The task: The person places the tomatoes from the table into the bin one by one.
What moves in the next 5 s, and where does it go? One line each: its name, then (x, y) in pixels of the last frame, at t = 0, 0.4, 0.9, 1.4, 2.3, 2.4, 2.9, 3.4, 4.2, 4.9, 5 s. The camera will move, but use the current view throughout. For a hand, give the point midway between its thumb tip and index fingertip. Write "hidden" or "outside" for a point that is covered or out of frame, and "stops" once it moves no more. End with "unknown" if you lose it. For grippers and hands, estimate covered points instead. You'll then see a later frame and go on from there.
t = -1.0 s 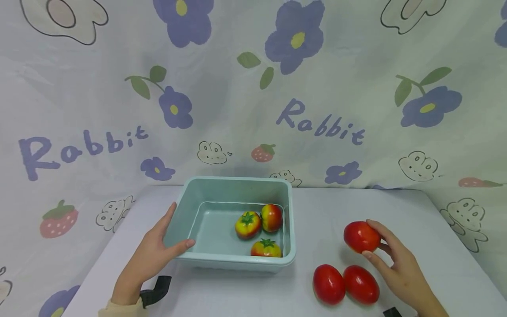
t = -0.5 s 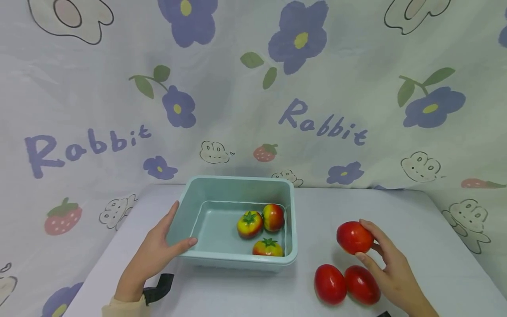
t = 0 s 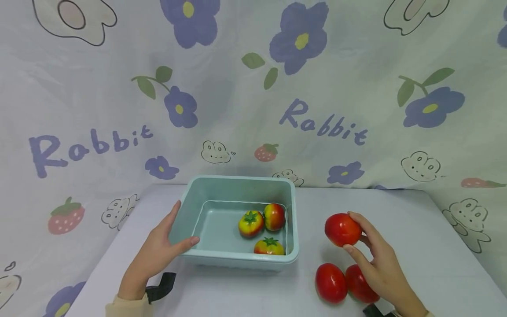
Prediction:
orange-red tomato: (343, 230) (328, 224) (308, 221) (292, 220) (272, 217) (272, 217) (271, 215) (268, 226) stops
right hand: (339, 233) (325, 227) (304, 224) (288, 223) (264, 219) (263, 219) (262, 217) (263, 219) (290, 217) (307, 233) (308, 237)

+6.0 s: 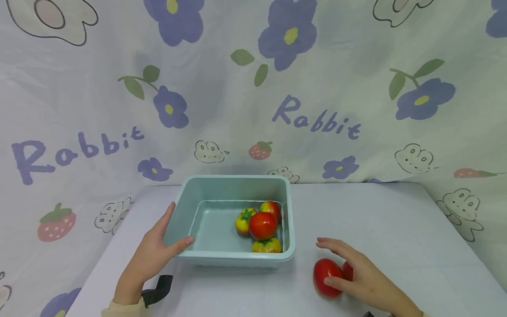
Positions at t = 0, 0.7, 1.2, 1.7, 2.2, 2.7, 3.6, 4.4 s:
red tomato: (328, 278) (328, 278) (330, 278) (328, 279) (326, 276) (322, 270) (313, 257) (310, 250)
right hand: (314, 264) (313, 280) (312, 284) (312, 284) (311, 282) (309, 274) (306, 259) (305, 250)

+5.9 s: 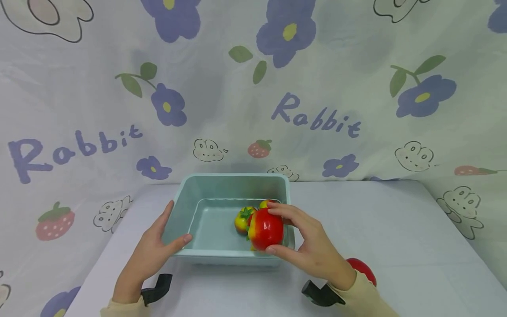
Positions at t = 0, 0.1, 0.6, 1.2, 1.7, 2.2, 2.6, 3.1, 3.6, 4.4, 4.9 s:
red tomato: (266, 229) (264, 228) (256, 226) (248, 226) (210, 221) stops
right hand: (258, 231) (255, 231) (242, 230) (233, 231) (231, 233) (242, 236) (263, 234) (291, 233) (312, 240) (346, 261) (359, 268)

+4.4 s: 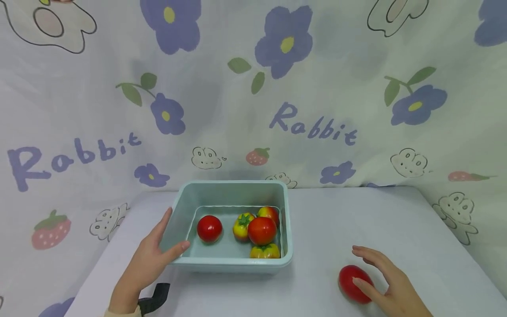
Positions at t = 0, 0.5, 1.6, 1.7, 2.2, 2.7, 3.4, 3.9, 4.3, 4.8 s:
red tomato: (356, 284) (356, 284) (354, 283) (353, 282) (347, 276) (342, 264) (330, 249) (319, 240) (306, 238) (286, 234)
right hand: (345, 267) (357, 274) (348, 286) (347, 286) (341, 278) (336, 265) (325, 251) (313, 240) (299, 237) (277, 234)

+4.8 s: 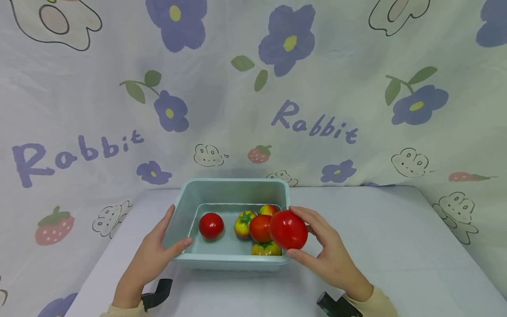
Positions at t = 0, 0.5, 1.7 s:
red tomato: (288, 230) (264, 229) (228, 246)
right hand: (279, 231) (253, 231) (233, 231)

